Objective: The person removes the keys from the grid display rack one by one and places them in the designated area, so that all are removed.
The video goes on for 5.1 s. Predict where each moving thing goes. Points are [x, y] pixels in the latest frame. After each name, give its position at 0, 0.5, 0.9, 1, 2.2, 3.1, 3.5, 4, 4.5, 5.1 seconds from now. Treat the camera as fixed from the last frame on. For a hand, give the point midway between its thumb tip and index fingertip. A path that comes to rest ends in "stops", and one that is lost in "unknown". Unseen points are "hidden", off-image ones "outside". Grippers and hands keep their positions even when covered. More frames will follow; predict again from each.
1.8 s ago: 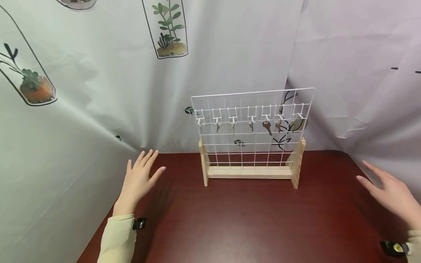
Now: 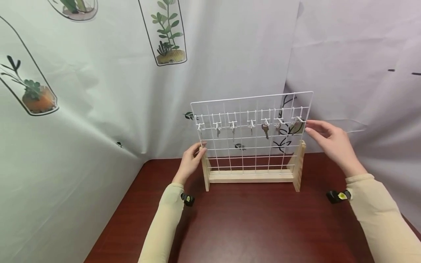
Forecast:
silver key with ring: [297, 127] [296, 127] [298, 127] [298, 127] [309, 133] [284, 161] [260, 178] [244, 192] [231, 210] [226, 218]
right hand: [306, 126] [300, 121] [299, 120] [300, 121] [309, 122] [284, 151] [260, 170] [243, 185] [229, 205] [224, 213]

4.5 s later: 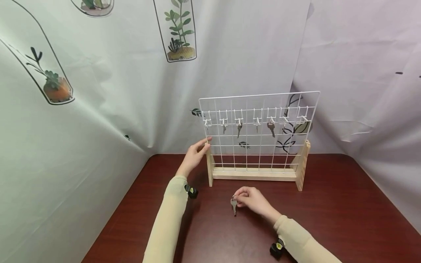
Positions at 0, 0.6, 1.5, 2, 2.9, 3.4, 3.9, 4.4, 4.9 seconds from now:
silver key with ring: [234, 205] [229, 212] [228, 213] [226, 212] stops
right hand: [232, 200] [227, 208] [226, 210] [227, 208] [226, 205] [238, 187] [270, 154] [290, 131] [283, 124]

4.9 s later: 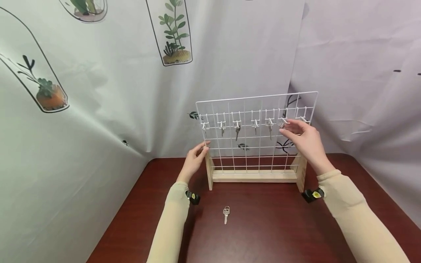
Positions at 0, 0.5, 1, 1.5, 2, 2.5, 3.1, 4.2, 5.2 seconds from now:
silver key with ring: [283, 129] [283, 130] [284, 131] [288, 134] [289, 134] [290, 138] [276, 151] [250, 196] [240, 212]
right hand: [282, 125] [281, 124] [283, 128] [286, 129] [287, 128] [288, 131] [273, 145] [244, 190] [236, 211]

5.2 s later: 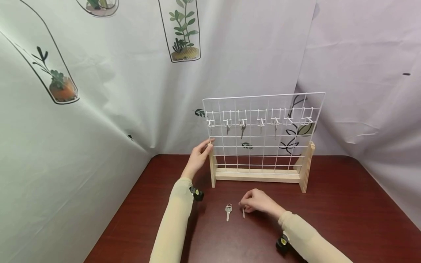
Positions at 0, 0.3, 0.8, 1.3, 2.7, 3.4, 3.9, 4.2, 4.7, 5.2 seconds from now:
right hand: [239, 208] [238, 209] [237, 212] [237, 212] [234, 210] [236, 208] [236, 209] [238, 208] [250, 183] [276, 141]

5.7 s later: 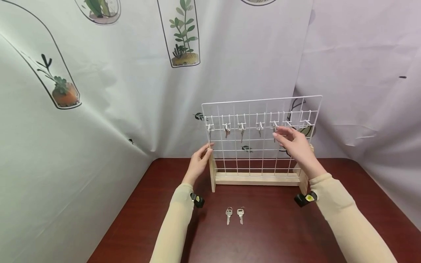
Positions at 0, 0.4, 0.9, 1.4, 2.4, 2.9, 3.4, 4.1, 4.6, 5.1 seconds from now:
silver key with ring: [274, 134] [275, 134] [276, 136] [275, 139] [270, 151] [271, 155] [271, 163] [269, 168] [264, 177] [267, 193]
right hand: [274, 131] [274, 128] [275, 132] [274, 137] [270, 148] [271, 152] [270, 159] [266, 165] [262, 175] [260, 189]

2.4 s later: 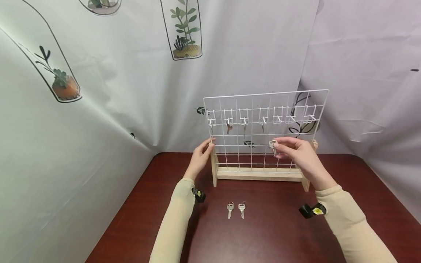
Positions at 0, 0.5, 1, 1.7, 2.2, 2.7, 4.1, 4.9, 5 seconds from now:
silver key with ring: [273, 147] [274, 150] [273, 159] [271, 164] [266, 173] [269, 189] [255, 209] stops
right hand: [273, 144] [274, 148] [272, 155] [268, 161] [264, 171] [262, 185] [251, 209] stops

